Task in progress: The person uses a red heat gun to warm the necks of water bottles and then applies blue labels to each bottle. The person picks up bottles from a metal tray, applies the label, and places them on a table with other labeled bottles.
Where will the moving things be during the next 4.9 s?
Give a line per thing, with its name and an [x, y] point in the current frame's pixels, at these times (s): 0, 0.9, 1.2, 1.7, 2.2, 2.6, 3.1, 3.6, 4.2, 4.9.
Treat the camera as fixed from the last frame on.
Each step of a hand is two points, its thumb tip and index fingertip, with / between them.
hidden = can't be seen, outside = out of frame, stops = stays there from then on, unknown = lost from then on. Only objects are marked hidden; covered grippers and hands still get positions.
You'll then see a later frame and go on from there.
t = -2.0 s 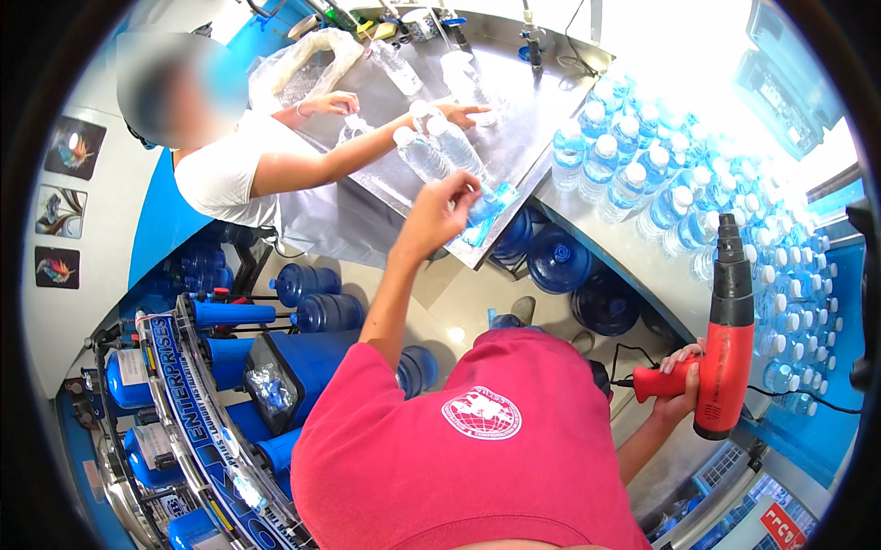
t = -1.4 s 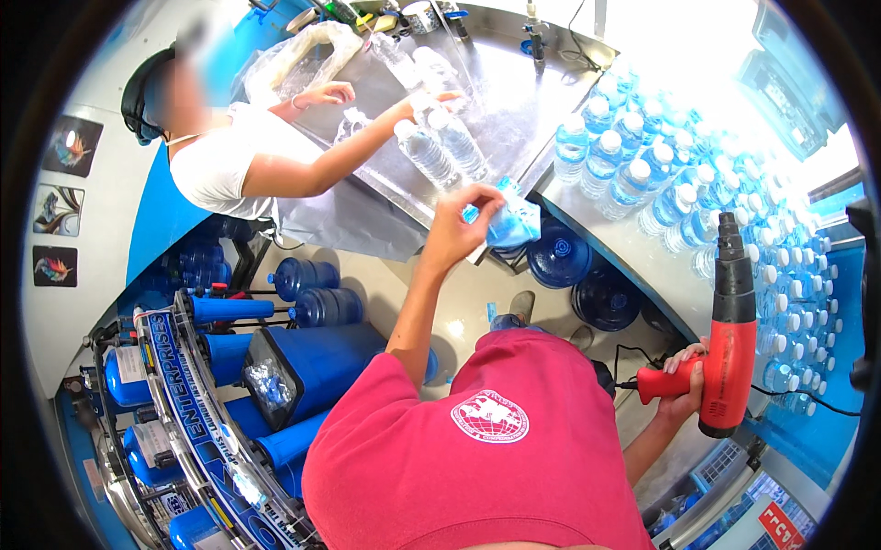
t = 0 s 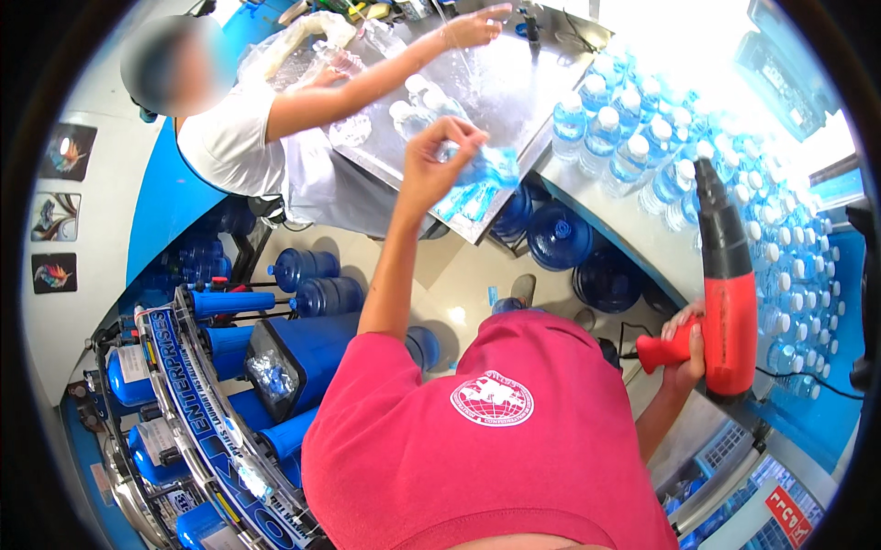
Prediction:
red heat gun: [727, 305] [609, 195] [640, 204] [670, 239] [673, 238] [672, 241] stops
blue sleeve label: [485, 166] [550, 253] [433, 136] [429, 98] [430, 98] [434, 100] [434, 96] [440, 103] [451, 117] [452, 119]
left hand: [475, 136]/[462, 146] [552, 216]/[551, 222] [435, 120]/[428, 117] [437, 86]/[427, 82] [432, 88]/[427, 84] [440, 92]/[431, 80] [432, 89]/[435, 84] [449, 104]/[429, 79] [465, 132]/[425, 100] [453, 203]/[437, 190]
right hand: [691, 327]/[696, 298] [582, 249]/[586, 222] [598, 247]/[599, 222] [629, 272]/[641, 239] [631, 276]/[644, 235] [633, 277]/[647, 235] [633, 278]/[644, 243] [633, 277]/[638, 253] [622, 280]/[633, 253] [627, 277]/[635, 260]

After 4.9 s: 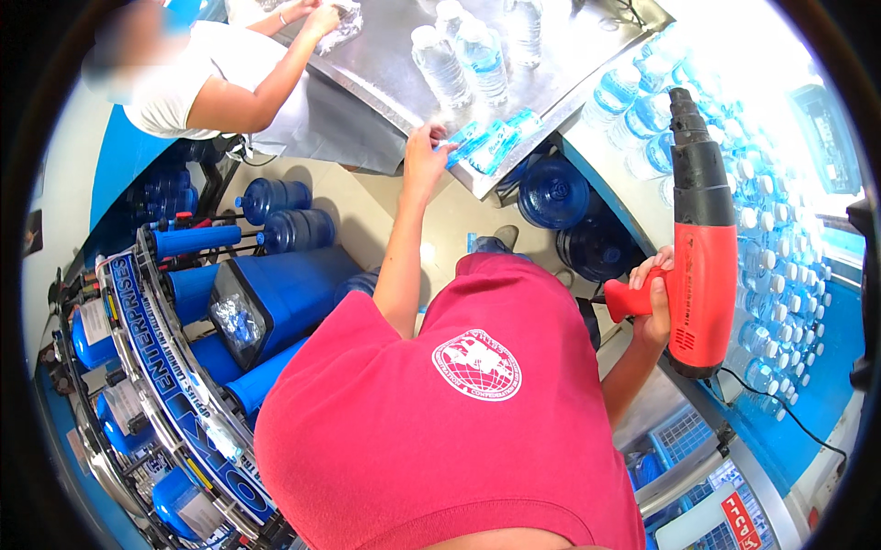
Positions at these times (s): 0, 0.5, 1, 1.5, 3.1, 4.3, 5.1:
red heat gun: [702, 258] [630, 258] [632, 281] [646, 364] [684, 260] [687, 303] [730, 373]
blue sleeve label: [461, 142] [465, 148] [467, 134] [452, 125] [449, 129] [419, 35] [432, 60]
left hand: [455, 147]/[440, 130] [452, 141]/[443, 136] [450, 124]/[446, 123] [426, 116]/[425, 112] [432, 124]/[430, 120] [424, 19]/[418, 17] [470, 75]/[422, 42]
right hand: [653, 278]/[663, 262] [625, 279]/[631, 264] [632, 306]/[634, 293] [625, 371]/[640, 368] [655, 248]/[683, 278] [667, 290]/[676, 296] [700, 351]/[739, 337]

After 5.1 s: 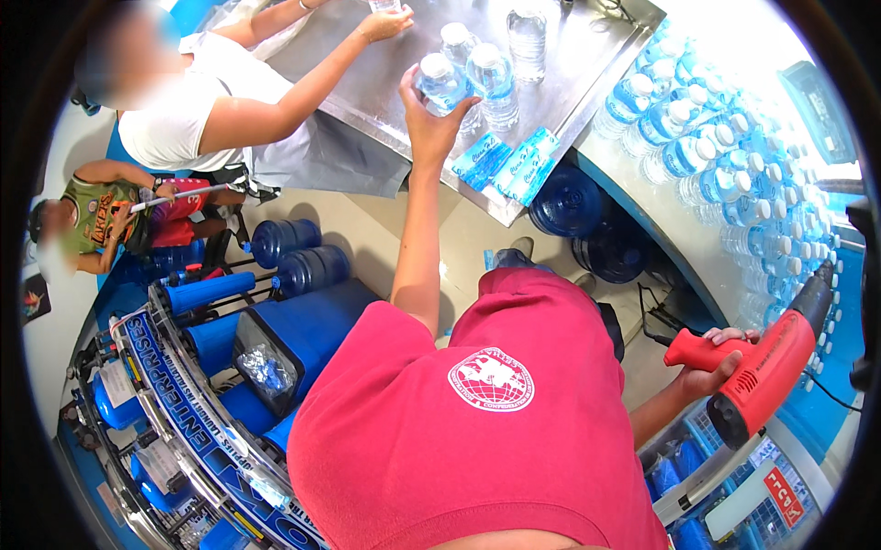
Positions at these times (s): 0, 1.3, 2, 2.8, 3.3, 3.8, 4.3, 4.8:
blue sleeve label: hidden [479, 156] [504, 156] [510, 3] outside outside [521, 12] [516, 30]
left hand: [482, 100]/[427, 69] [463, 152]/[452, 149] [496, 152]/[490, 150] outside outside outside [528, 17]/outside [523, 39]/outside
right hand: [736, 350]/[767, 328] [737, 372]/[774, 322] [741, 364]/[769, 314] [748, 378]/[771, 332] [750, 370]/[771, 329] [750, 365]/[771, 326] [745, 363]/[764, 330] [742, 364]/[763, 331]

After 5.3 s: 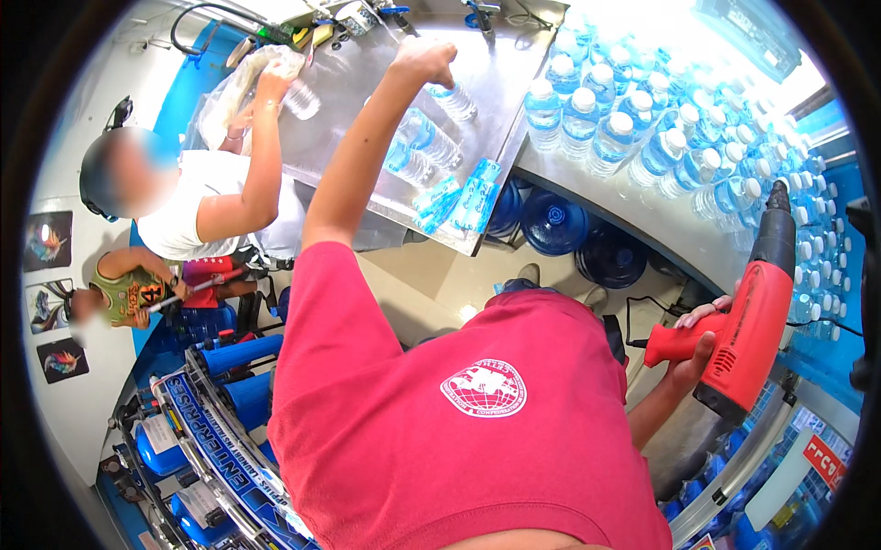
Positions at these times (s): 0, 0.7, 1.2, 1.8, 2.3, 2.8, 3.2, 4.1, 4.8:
red heat gun: [749, 323] [750, 332] [746, 314] [738, 350] [733, 296] [765, 286] [763, 256] [746, 184] [771, 201]
blue sleeve label: hidden hidden hidden [446, 195] [431, 201] [423, 198] [444, 196] [437, 193] [433, 193]
left hand: [449, 85]/[446, 59] [421, 138]/[430, 96] [418, 130]/[433, 123] [436, 198]/[430, 189] [421, 203]/[409, 193] [416, 201]/[402, 194] [430, 194]/[423, 189] [424, 194]/[421, 185] [420, 189]/[419, 192]
right hand: [712, 331]/[726, 296] [713, 339]/[741, 294] [712, 326]/[736, 274] [683, 354]/[741, 296] [675, 316]/[716, 254] [713, 318]/[741, 251] [711, 293]/[733, 214] [702, 235]/[708, 147] [737, 247]/[731, 167]

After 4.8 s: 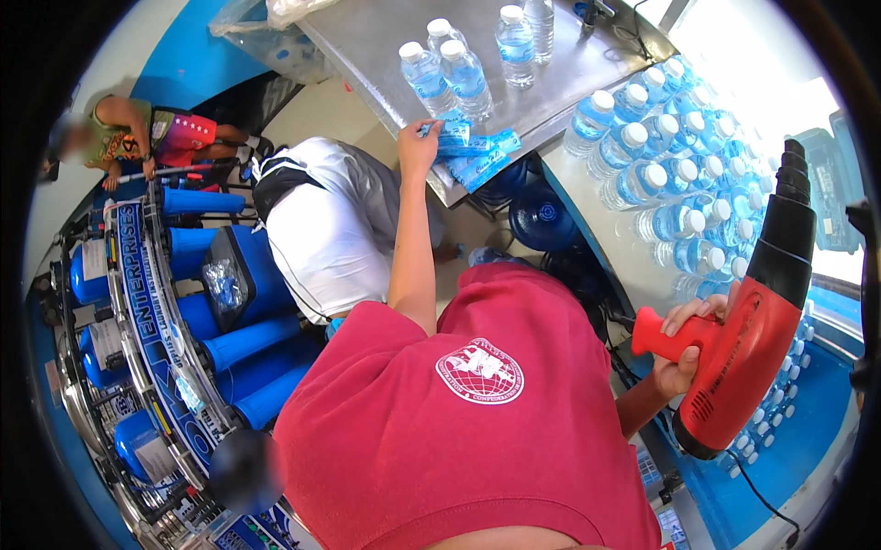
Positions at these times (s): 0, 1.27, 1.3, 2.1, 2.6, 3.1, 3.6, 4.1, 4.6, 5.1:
red heat gun: [747, 333] [730, 326] [730, 328] [716, 350] [717, 348] [712, 349] [716, 334] [707, 331] [699, 348] [600, 322]
blue sleeve label: [449, 133] outside outside outside outside [536, 7] [532, 18] [528, 23] [569, 26] [535, 80]
clear water bottle with white cap: [540, 27] [540, 27] [540, 27] [540, 27] [540, 27] [540, 27] [540, 27] [536, 31] [575, 32] [541, 89]
left hand: [439, 123]/[436, 126] outside outside outside [542, 5]/outside [544, 13]/outside [538, 28]/outside [533, 33]/[536, 6] [561, 28]/[563, 4] [546, 86]/[540, 57]
right hand: [693, 348]/[731, 279] [668, 335]/[712, 288] [667, 336]/[712, 291] [656, 347]/[707, 310] [659, 346]/[699, 309] [654, 344]/[690, 313] [659, 334]/[701, 297] [646, 334]/[685, 299] [633, 376]/[656, 326] [597, 334]/[608, 315]

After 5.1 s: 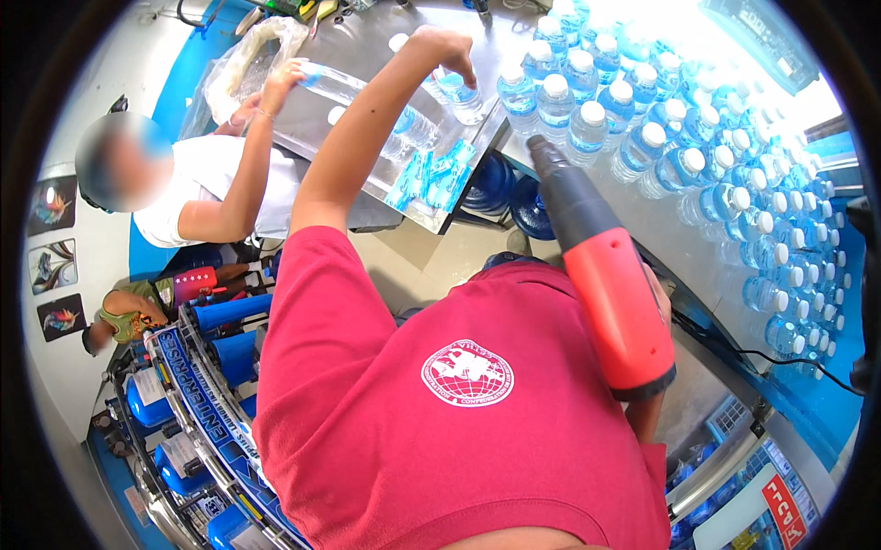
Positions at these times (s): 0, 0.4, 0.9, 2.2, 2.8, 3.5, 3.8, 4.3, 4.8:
red heat gun: [610, 279] [557, 212] [556, 189] [548, 189] [541, 180] [534, 195] [549, 223] [557, 240] [525, 178]
blue sleeve label: [458, 87] [461, 89] [461, 86] [455, 85] [453, 78] [467, 69] [498, 22] [506, 13] [506, 13]
clear water bottle with white cap: [461, 94] [463, 95] [464, 92] [453, 90] [452, 82] [468, 73] [497, 26] [507, 17] [507, 17]
left hand: [469, 87]/[453, 64] [473, 82]/[454, 54] [455, 68]/[451, 46] [464, 60]/[455, 40] [453, 56]/[453, 42] [471, 40]/[449, 26] [510, 2]/outside [430, 60]/[428, 17] [424, 46]/[417, 35]
right hand: [612, 293]/[615, 270] [561, 247]/[563, 210] [545, 236]/[546, 208] [538, 228]/[541, 208] [533, 221]/[534, 201] [527, 236]/[529, 209] [543, 249]/[550, 221] [557, 264]/[562, 236] [528, 223]/[531, 193]

